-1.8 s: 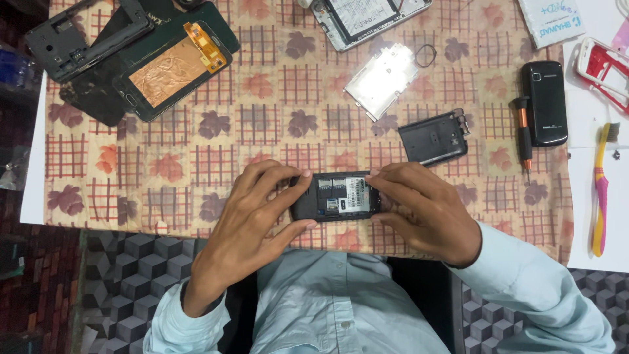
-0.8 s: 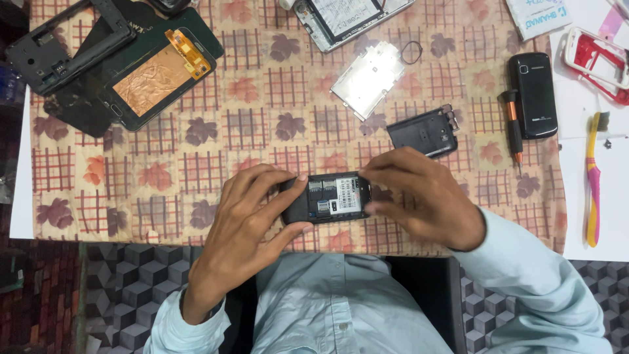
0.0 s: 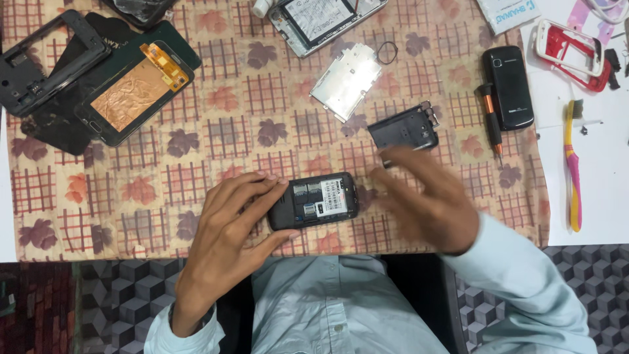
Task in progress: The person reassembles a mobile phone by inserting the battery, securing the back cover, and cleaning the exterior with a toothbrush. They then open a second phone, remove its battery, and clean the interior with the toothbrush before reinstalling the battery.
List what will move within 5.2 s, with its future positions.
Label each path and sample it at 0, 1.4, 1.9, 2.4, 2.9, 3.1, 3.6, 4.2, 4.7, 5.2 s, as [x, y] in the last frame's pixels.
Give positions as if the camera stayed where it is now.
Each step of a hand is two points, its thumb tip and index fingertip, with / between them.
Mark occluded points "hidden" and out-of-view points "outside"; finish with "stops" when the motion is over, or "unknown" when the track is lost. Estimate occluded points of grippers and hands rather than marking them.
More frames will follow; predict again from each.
orange and black screwdriver: [491, 122] [491, 122] [491, 122] [492, 122] [492, 125] [480, 147] [382, 99] [367, 101] [382, 103] [423, 146]
left hand: [293, 237]/[282, 184] [291, 236]/[279, 186] [290, 231]/[281, 184] [289, 228]/[282, 184] [290, 230]/[282, 185] [294, 239]/[283, 180] [296, 238]/[283, 180] [291, 239]/[280, 177] [286, 244]/[278, 179] [282, 225]/[288, 214]
right hand: [362, 199]/[368, 166] [371, 228]/[340, 205] [480, 125]/[490, 111] [489, 139]/[500, 118] [494, 138]/[505, 98] [488, 168]/[499, 101] [383, 119]/[394, 55] [369, 114]/[388, 60] [383, 114]/[416, 61] [415, 159]/[477, 103]

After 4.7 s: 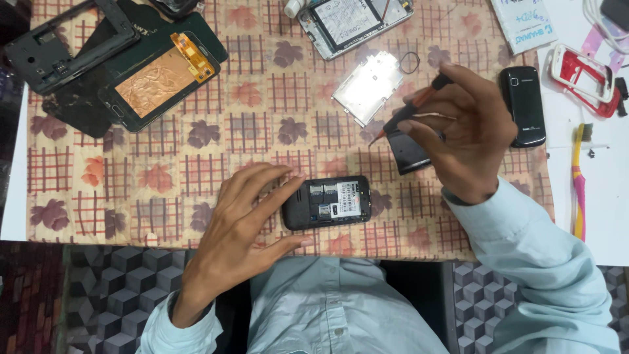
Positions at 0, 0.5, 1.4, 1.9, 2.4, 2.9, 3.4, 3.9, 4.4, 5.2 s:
orange and black screwdriver: [408, 110] [452, 158] [436, 188] [454, 201] [446, 263] [432, 254] [430, 259] [441, 233] [409, 223] [388, 227]
left hand: [302, 244]/[299, 178] [304, 224]/[310, 213] [376, 238]/[371, 219] [364, 231]/[357, 224] [362, 231]/[358, 227] [360, 227]/[358, 224] [364, 230]/[362, 227] [328, 236]/[315, 188] [318, 231]/[310, 192] [318, 229]/[310, 191]
right hand: [407, 122]/[447, 71] [437, 166]/[504, 115] [426, 195]/[492, 147] [439, 206]/[520, 178] [453, 278]/[496, 247] [504, 269]/[445, 247] [448, 271]/[469, 249] [436, 233]/[505, 223] [408, 231]/[445, 214] [389, 225]/[406, 219]

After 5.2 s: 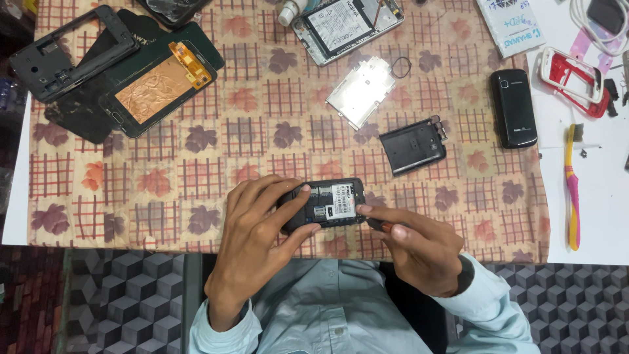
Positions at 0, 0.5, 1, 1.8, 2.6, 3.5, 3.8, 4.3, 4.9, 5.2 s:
orange and black screwdriver: [380, 225] [380, 223] [374, 223] [383, 222] [384, 231] [382, 227] [385, 231] [379, 225] [384, 227] [396, 228]
right hand: [382, 225]/[398, 216] [363, 238]/[392, 217] [371, 231]/[399, 218] [379, 232]/[407, 220] [372, 231]/[402, 229] [362, 238]/[393, 226] [372, 228]/[405, 231] [372, 227]/[387, 221] [377, 230]/[400, 217] [367, 233]/[423, 218]

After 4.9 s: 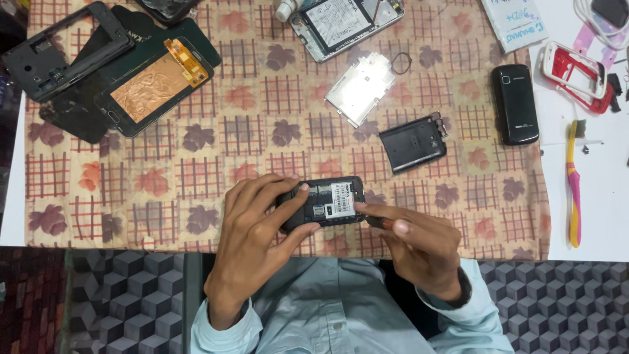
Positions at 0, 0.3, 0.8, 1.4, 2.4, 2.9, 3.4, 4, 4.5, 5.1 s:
orange and black screwdriver: [381, 222] [394, 223] [373, 228] [368, 216] [408, 218] [394, 216] [392, 219] [389, 221] [381, 213] [393, 217]
right hand: [374, 225]/[397, 213] [365, 227]/[420, 213] [370, 226]/[379, 235] [367, 219]/[383, 202] [398, 223]/[449, 214] [388, 222]/[426, 209] [383, 223]/[420, 209] [380, 221]/[411, 212] [370, 217]/[394, 201] [384, 220]/[414, 206]

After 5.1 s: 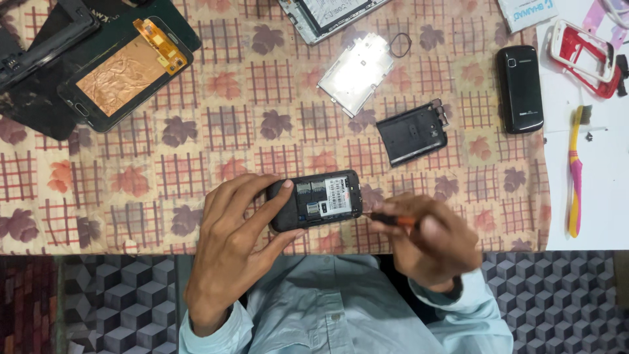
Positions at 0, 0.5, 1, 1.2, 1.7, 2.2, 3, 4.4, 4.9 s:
orange and black screwdriver: [392, 219] [381, 222] [378, 221] [376, 221] [383, 215] [380, 215] [515, 166] [490, 154] [490, 154]
left hand: [297, 237]/[286, 186] [294, 235]/[285, 186] [295, 236]/[286, 186] [295, 234]/[285, 186] [295, 235]/[284, 186] [296, 235]/[286, 185] [296, 237]/[287, 188] [289, 226]/[284, 192] [292, 226]/[288, 196]
right hand: [381, 220]/[418, 211] [381, 215]/[399, 216] [373, 216]/[394, 211] [353, 225]/[396, 217] [359, 221]/[409, 204] [361, 221]/[407, 214] [492, 167]/[535, 141] [351, 233]/[335, 210] [336, 227]/[330, 213]

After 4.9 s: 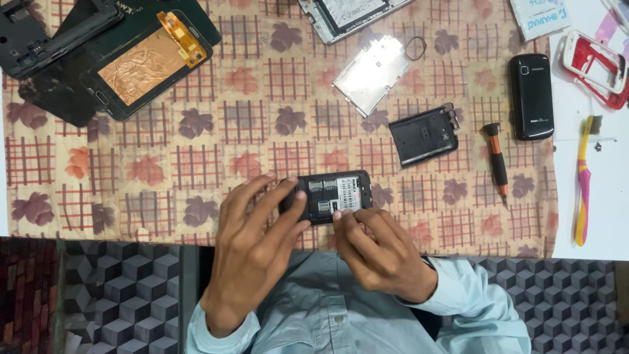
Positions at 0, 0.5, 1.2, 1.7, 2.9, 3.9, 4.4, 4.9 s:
black phone back cover: [423, 136] [423, 136] [423, 136] [423, 136] [454, 156] [373, 265] [366, 328] [370, 269]
left hand: [302, 227]/[300, 197] [305, 236]/[316, 214] [307, 235]/[316, 211] [309, 240]/[319, 212] [312, 240]/[327, 208] [353, 275]/[352, 222] [361, 274]/[373, 227] [332, 255]/[322, 219]
right hand: [345, 230]/[340, 215] [346, 229]/[339, 214] [342, 238]/[341, 211] [358, 236]/[349, 218] [493, 159]/[494, 158] [395, 278]/[392, 239] [386, 319]/[356, 311] [382, 332]/[376, 257]

